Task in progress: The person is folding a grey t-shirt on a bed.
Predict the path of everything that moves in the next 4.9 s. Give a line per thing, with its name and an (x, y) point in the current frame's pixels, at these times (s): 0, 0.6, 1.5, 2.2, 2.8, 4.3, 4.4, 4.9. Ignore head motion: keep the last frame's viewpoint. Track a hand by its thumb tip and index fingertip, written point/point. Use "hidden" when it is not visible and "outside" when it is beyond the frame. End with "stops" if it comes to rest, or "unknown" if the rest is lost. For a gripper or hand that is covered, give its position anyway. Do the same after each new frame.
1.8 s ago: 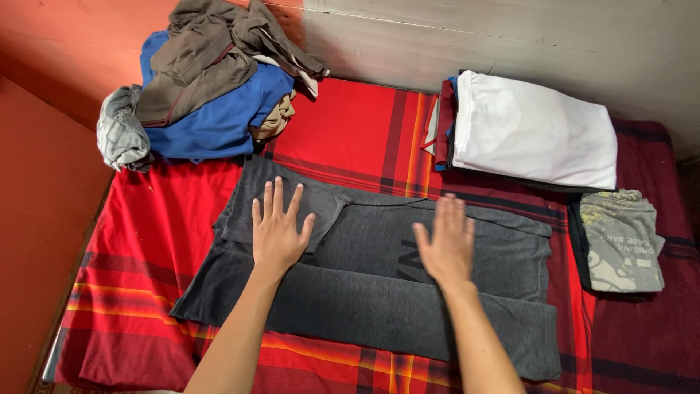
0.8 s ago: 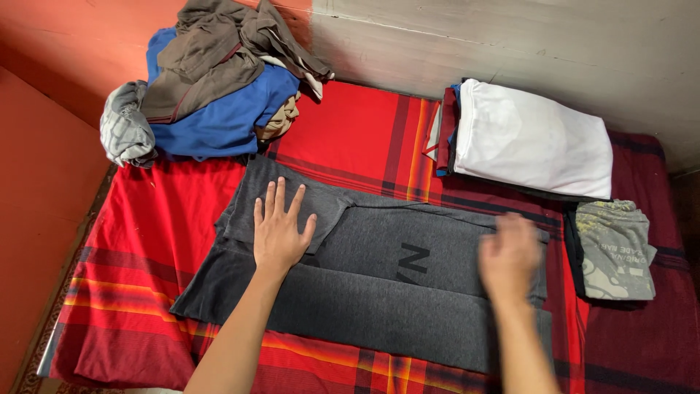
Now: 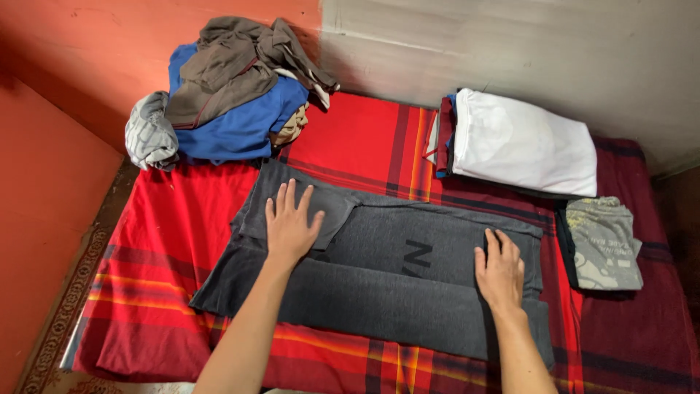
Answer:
dark grey t-shirt: (377, 265) (383, 269) (385, 276) (386, 279) stops
left hand: (321, 213)/(309, 186) (295, 191)/(297, 177) (261, 259)/(267, 245) (258, 258)/(266, 242) (257, 258)/(265, 242) (264, 266)/(271, 253) stops
right hand: (477, 250)/(490, 230) (494, 228)/(499, 217) (516, 311)/(515, 292) (542, 287)/(553, 290) (561, 309)/(553, 303) (556, 265)/(565, 273) (538, 290)/(547, 280) (570, 300)/(575, 298)

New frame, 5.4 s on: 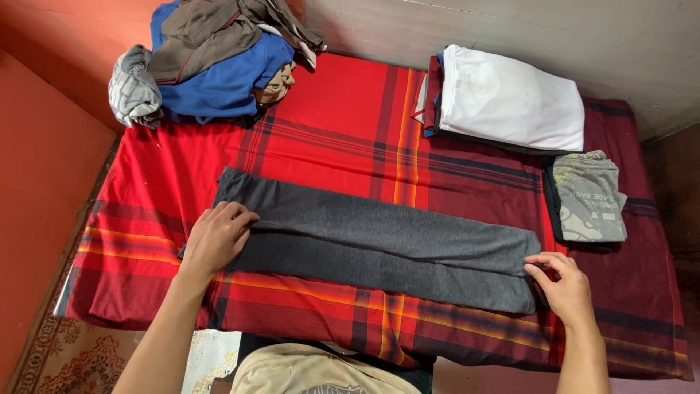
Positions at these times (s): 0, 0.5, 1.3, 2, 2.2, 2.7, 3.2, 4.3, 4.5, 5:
dark grey t-shirt: (374, 245) (372, 247) (375, 242) (375, 207) stops
left hand: (248, 228)/(254, 217) (248, 228)/(253, 218) (241, 182)/(221, 162) (231, 131)/(220, 128) (255, 136)/(242, 119) (260, 181)/(265, 174) (267, 194)/(267, 187) (273, 173)/(264, 148) (271, 173)/(262, 147) (274, 179)/(266, 154)
right hand: (527, 268)/(530, 259) (535, 280)/(532, 271) (512, 236)/(521, 233) (528, 199)/(537, 203) (517, 202)/(533, 195) (505, 230)/(511, 223) (521, 227)/(520, 222) (343, 190)/(361, 163) (409, 198)/(429, 175) (448, 206)/(470, 185)

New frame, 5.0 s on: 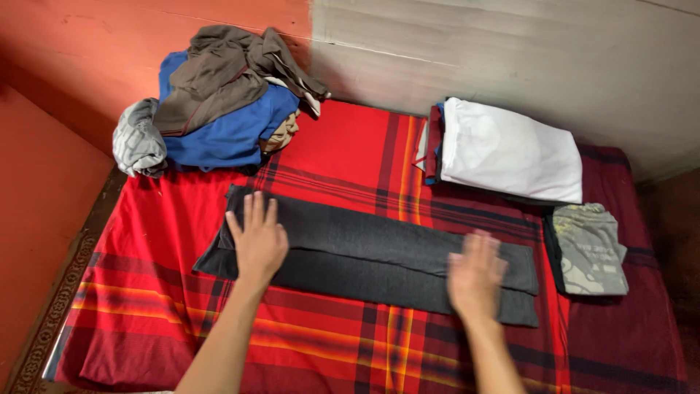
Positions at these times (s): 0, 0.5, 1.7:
left hand: (278, 226)/(270, 199) (339, 236)/(334, 207) (391, 244)/(391, 226)
right hand: (453, 254)/(475, 233) (490, 268)/(508, 245) (514, 247)/(522, 246)

